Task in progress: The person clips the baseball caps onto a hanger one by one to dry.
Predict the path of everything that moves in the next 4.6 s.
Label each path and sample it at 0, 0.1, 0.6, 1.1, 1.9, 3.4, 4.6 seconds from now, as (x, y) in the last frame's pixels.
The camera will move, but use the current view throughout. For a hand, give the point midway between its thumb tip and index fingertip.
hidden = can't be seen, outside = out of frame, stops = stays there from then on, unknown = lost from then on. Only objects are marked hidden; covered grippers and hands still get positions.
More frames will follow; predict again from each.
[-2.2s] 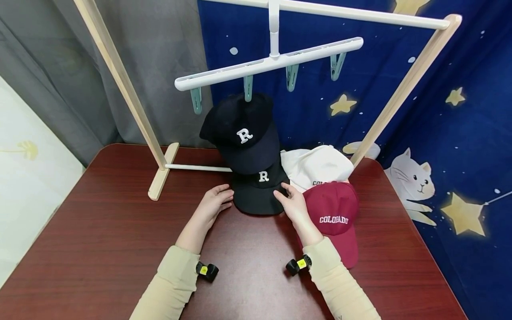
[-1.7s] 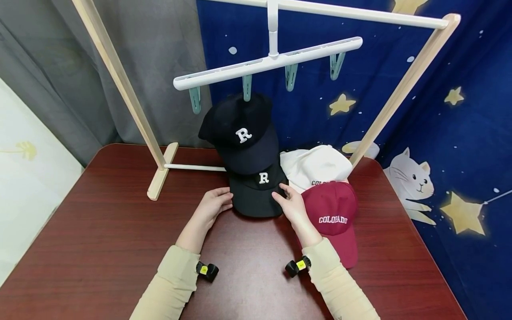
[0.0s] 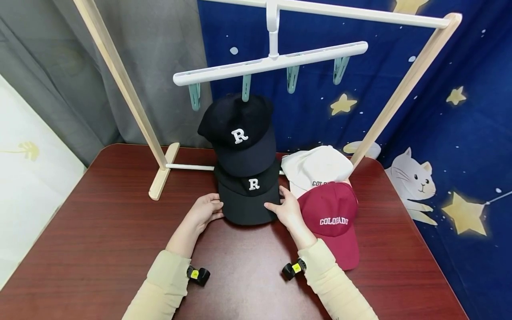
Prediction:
black baseball cap with white R: (249, 191) (248, 192) (246, 194) (240, 198) (234, 202) (213, 206) (205, 209)
left hand: (219, 201) (218, 202) (214, 208) (209, 216) (205, 225) (182, 236) (173, 238)
right hand: (269, 195) (268, 196) (264, 201) (262, 204) (259, 208) (239, 212) (235, 214)

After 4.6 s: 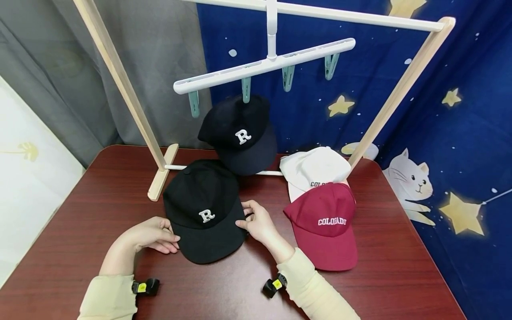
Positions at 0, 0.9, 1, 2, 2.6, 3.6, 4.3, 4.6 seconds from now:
black baseball cap with white R: (204, 210) (198, 210) (197, 209) (205, 202) (212, 194) (229, 182) (245, 179) (250, 177)
left hand: (171, 239) (168, 236) (167, 236) (170, 227) (176, 219) (191, 199) (203, 192) (208, 190)
right hand: (233, 214) (231, 210) (231, 209) (238, 203) (246, 199) (264, 193) (277, 191) (282, 189)

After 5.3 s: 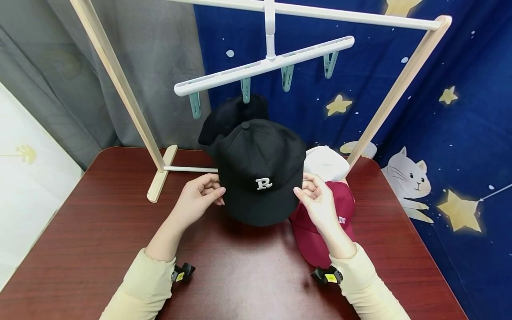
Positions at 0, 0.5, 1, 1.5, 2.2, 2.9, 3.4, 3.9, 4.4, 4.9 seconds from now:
black baseball cap with white R: (260, 172) (268, 169) (275, 166) (283, 160) (287, 153) (290, 147) (290, 146) (285, 147) (281, 148) (279, 147)
left hand: (220, 186) (227, 184) (235, 182) (243, 177) (252, 171) (257, 167) (259, 167) (254, 166) (250, 166) (248, 165)
right hand: (293, 183) (298, 179) (307, 177) (313, 171) (317, 161) (318, 154) (317, 155) (313, 156) (309, 156) (308, 153)

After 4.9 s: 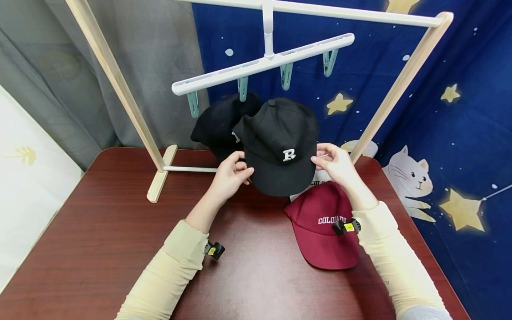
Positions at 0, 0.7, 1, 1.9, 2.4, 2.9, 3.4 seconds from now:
right hand: (309, 153) (316, 132) (313, 121) (301, 91) (290, 78) (287, 73) (284, 67)

